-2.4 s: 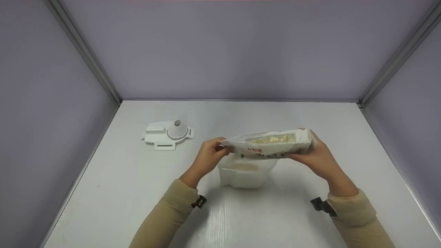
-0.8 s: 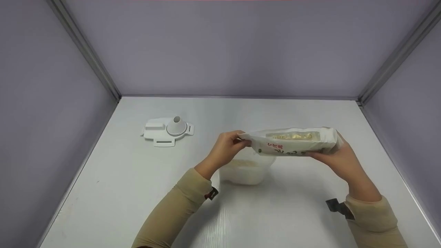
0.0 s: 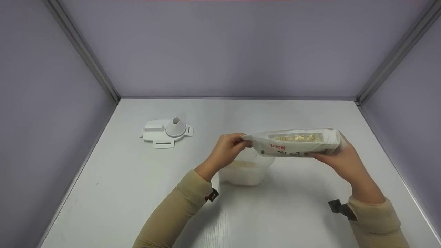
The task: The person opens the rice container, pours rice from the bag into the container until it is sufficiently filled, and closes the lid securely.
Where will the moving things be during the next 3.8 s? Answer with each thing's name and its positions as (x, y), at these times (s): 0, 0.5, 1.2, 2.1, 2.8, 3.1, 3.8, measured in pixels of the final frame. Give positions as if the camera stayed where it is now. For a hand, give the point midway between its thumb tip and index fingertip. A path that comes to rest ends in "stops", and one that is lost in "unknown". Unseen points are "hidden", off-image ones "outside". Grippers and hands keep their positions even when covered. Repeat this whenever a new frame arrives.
white printed rice bag: (294, 143) (294, 143) (299, 143) (306, 143) (306, 143) (305, 143) (298, 142)
left hand: (250, 142) (251, 141) (254, 142) (260, 141) (259, 142) (259, 142) (255, 142)
right hand: (311, 144) (312, 144) (316, 144) (324, 144) (324, 144) (324, 143) (317, 142)

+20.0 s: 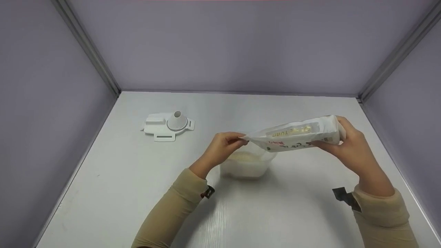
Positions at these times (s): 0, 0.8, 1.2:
left hand: (247, 141) (235, 135) (226, 140)

